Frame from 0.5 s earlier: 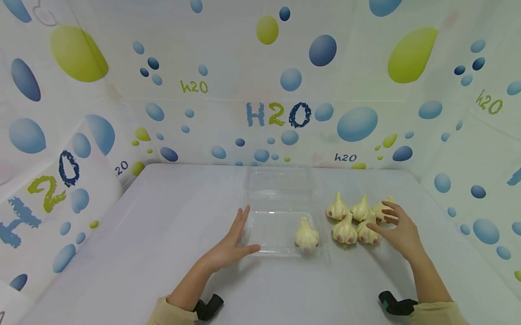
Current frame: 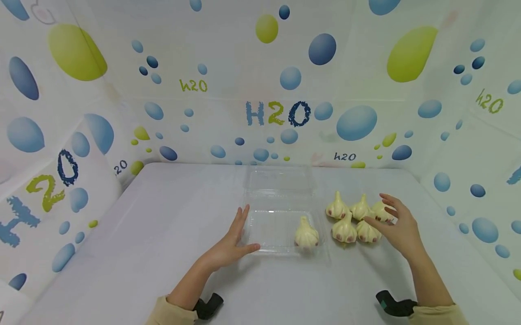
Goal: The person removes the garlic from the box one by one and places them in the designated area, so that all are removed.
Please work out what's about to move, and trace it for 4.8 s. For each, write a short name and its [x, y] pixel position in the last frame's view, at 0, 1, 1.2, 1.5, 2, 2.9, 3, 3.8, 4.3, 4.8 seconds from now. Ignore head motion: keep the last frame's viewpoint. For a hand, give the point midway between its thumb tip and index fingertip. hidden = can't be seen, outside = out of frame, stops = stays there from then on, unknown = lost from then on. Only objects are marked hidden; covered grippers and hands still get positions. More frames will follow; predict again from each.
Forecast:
pale yellow garlic bulb: [306, 236] [306, 236] [306, 236] [306, 236] [306, 236] [299, 234] [299, 233] [298, 226] [306, 221] [326, 212]
right hand: [366, 205] [333, 212] [327, 213] [314, 216] [299, 223] [289, 228] [287, 228] [285, 222] [296, 216] [317, 206]

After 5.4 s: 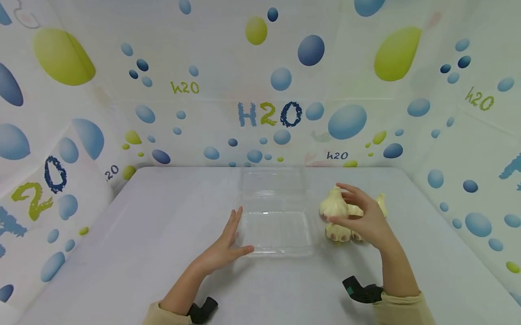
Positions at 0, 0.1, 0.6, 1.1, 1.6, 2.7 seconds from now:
pale yellow garlic bulb: [334, 207] [338, 207] [364, 204] [380, 208] [393, 214] [386, 225]
right hand: [327, 201] [331, 201] [357, 197] [373, 199] [385, 206] [379, 220]

